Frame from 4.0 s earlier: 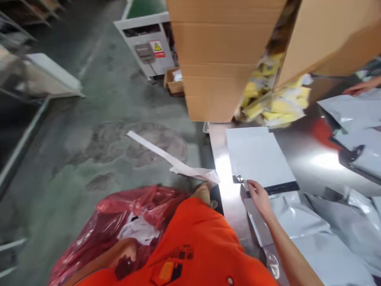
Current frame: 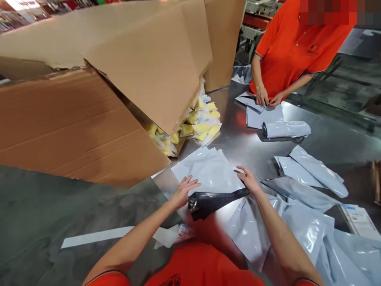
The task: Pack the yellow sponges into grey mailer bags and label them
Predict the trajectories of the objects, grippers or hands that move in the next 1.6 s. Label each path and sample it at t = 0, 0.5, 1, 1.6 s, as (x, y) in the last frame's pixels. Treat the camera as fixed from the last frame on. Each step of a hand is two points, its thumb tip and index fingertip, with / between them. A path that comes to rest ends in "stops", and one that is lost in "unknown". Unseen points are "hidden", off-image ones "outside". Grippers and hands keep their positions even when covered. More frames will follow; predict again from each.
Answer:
grey mailer bag: (215, 181) (213, 143) (211, 189) (198, 186)
right hand: (235, 173)/(235, 168) (242, 140)/(241, 144) unknown

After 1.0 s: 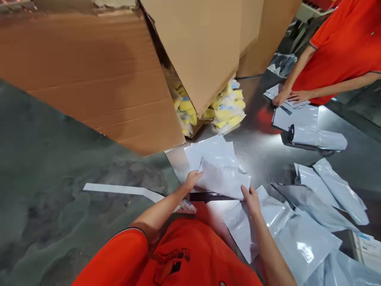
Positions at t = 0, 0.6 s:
grey mailer bag: (223, 176) (215, 174)

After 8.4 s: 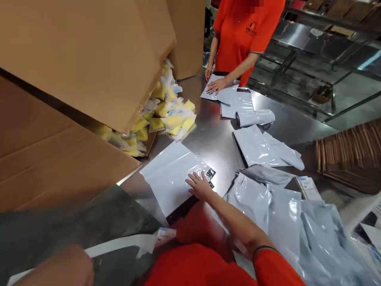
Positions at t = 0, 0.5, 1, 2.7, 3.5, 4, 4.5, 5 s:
grey mailer bag: (177, 177) (177, 177) (177, 177) (200, 185) (200, 191) (195, 190) (203, 191) (199, 191)
wrapped yellow and blue sponge pack: hidden (178, 127) (202, 181) hidden hidden hidden hidden hidden
right hand: (190, 192)/(187, 182) (188, 185)/(182, 177) (203, 177)/(200, 179) (185, 218)/(187, 222) (219, 195)/(214, 187) (213, 197)/(222, 208) (210, 190)/(215, 191) (181, 172)/(183, 175)

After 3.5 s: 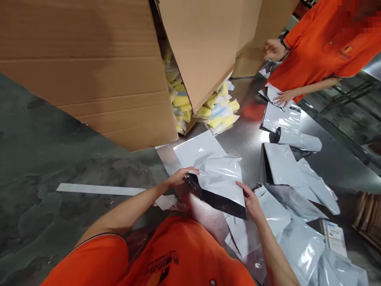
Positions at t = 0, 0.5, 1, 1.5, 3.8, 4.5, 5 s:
grey mailer bag: (219, 183) (214, 180) (219, 184) (217, 182) (228, 185) (248, 199) (248, 199)
left hand: (194, 178)/(198, 175) (192, 171)/(189, 178) (209, 188)/(213, 177) (207, 168)/(209, 169) (223, 178)/(225, 166) (188, 233)/(191, 239) unknown
right hand: (239, 194)/(236, 184) (232, 193)/(237, 207) (230, 186)/(233, 189) (209, 159)/(209, 162) (243, 199)/(243, 206) (197, 229)/(193, 222) (203, 188)/(204, 177)

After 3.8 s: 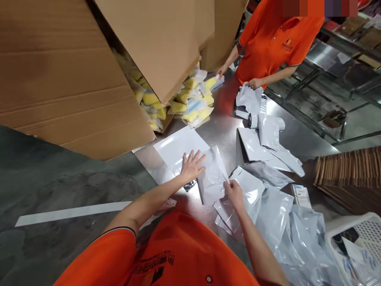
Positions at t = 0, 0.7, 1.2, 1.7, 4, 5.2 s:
grey mailer bag: (213, 175) (232, 183) stops
grey mailer bag: (180, 152) (180, 152) (180, 152) (180, 152) (197, 171) (187, 170)
wrapped yellow and blue sponge pack: hidden (196, 124) (196, 124) (193, 115) hidden hidden
left hand: (205, 168)/(205, 156) (176, 225)/(180, 230) unknown
right hand: (225, 182)/(226, 189) (181, 216)/(178, 211) (188, 181)/(188, 171) (184, 179)/(183, 168) (215, 180)/(214, 183) (206, 180)/(209, 189)

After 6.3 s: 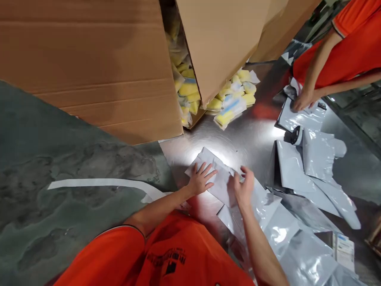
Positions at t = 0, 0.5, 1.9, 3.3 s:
grey mailer bag: (217, 176) (213, 177) (217, 177) (229, 198)
left hand: (213, 183)/(216, 172) (205, 165)/(208, 166) (209, 164)/(209, 166) (204, 178)/(204, 168)
right hand: (234, 173)/(237, 168) (207, 158)/(206, 157) (216, 151)/(214, 155) (252, 214)/(250, 216)

